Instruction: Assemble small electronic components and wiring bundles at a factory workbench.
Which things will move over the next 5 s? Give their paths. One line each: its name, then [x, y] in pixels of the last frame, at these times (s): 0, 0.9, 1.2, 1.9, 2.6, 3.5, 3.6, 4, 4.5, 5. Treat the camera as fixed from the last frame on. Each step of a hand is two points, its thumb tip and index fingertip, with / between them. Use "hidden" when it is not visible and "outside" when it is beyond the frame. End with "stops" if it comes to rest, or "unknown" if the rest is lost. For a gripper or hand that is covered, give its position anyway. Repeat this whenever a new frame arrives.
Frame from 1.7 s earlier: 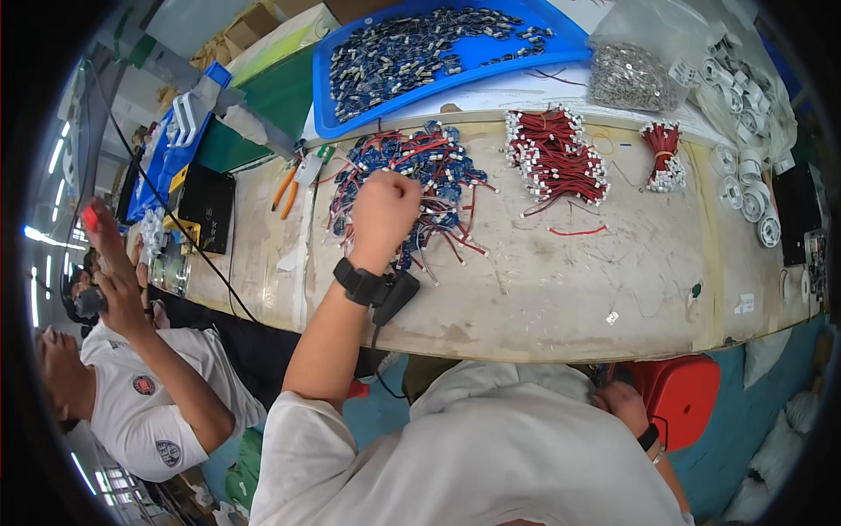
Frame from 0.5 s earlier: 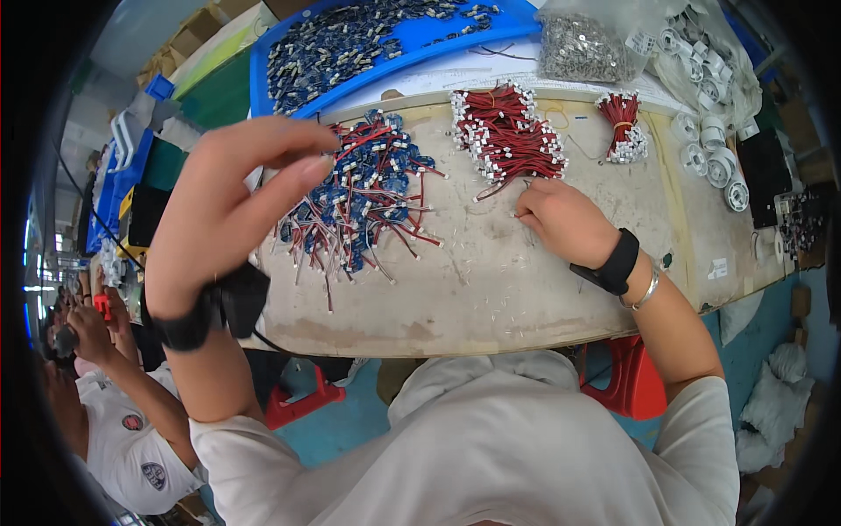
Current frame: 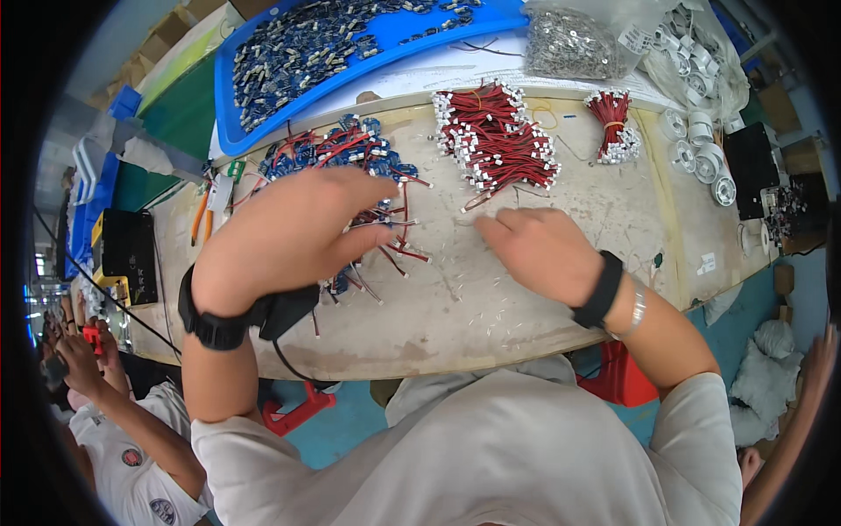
red wire with white connectors: [516, 217] [527, 195] [508, 215] [540, 250] [558, 225] [525, 289] [525, 289] [525, 289] hidden hidden
left hand: [381, 240]/[394, 196] [423, 265]/[425, 242] [490, 205]/[490, 218] [522, 268]/[508, 264] [398, 410]/[399, 401] [316, 366]/[317, 361] [313, 414]/[315, 410] [442, 495]/[448, 492] [446, 517]/[450, 514] [447, 511]/[450, 510]
right hand: [514, 237]/[495, 221] [525, 195]/[521, 187] [525, 214]/[528, 205] [557, 244]/[552, 240] [559, 224]/[553, 215] [549, 149]/[520, 137] [684, 58]/[642, 74] [369, 518]/[386, 493] [426, 328]/[429, 327] [438, 121]/[447, 127]

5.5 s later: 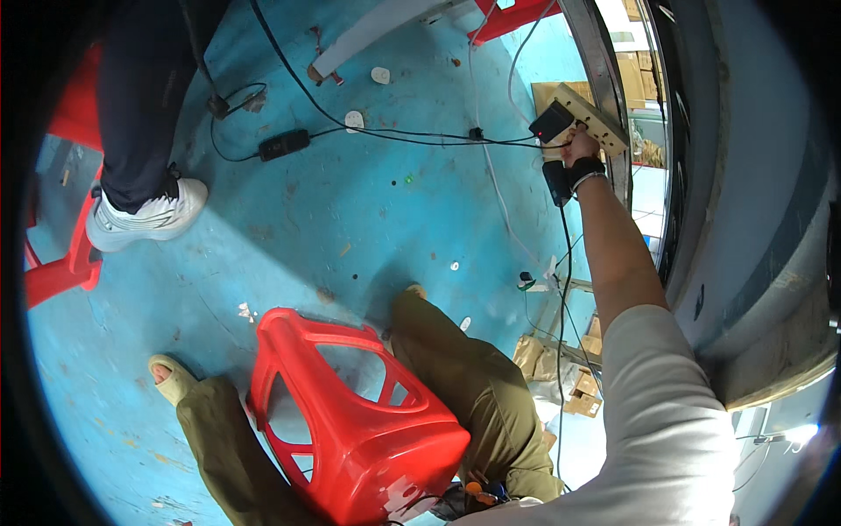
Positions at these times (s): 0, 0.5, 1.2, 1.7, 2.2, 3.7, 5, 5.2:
black power plug: [580, 130] [592, 118] stops
left hand: outside [212, 525]/[209, 519] [200, 518]/[197, 512] [183, 501]/[181, 499] [194, 498]/[191, 495] [201, 508]/[197, 502] outside/[213, 524] outside
right hand: [576, 121]/[567, 130] [591, 113]/[581, 120] [602, 125]/[584, 130] [615, 143]/[648, 153] [621, 143]/[636, 143] [620, 155]/[633, 149] [599, 184]/[622, 179] [515, 234]/[529, 226]

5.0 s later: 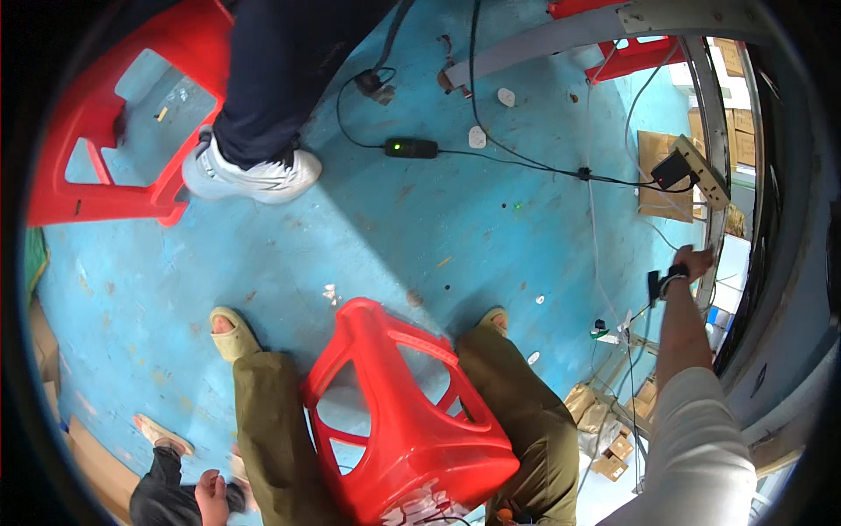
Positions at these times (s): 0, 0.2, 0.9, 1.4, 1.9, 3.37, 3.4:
red plastic stool: [407, 423] [407, 423] [414, 450] [471, 458] [471, 458] [469, 385] [475, 386]
left hand: [220, 480]/[218, 476] [222, 489]/[220, 486] [241, 504]/[233, 492] outside outside [453, 414]/[441, 402] [455, 414]/[443, 402]
right hand: [690, 248]/[711, 247] [606, 282]/[620, 276] [490, 450]/[486, 431] [550, 498]/[560, 463] [577, 441]/[574, 432] [557, 478]/[555, 476] [558, 476]/[557, 474]

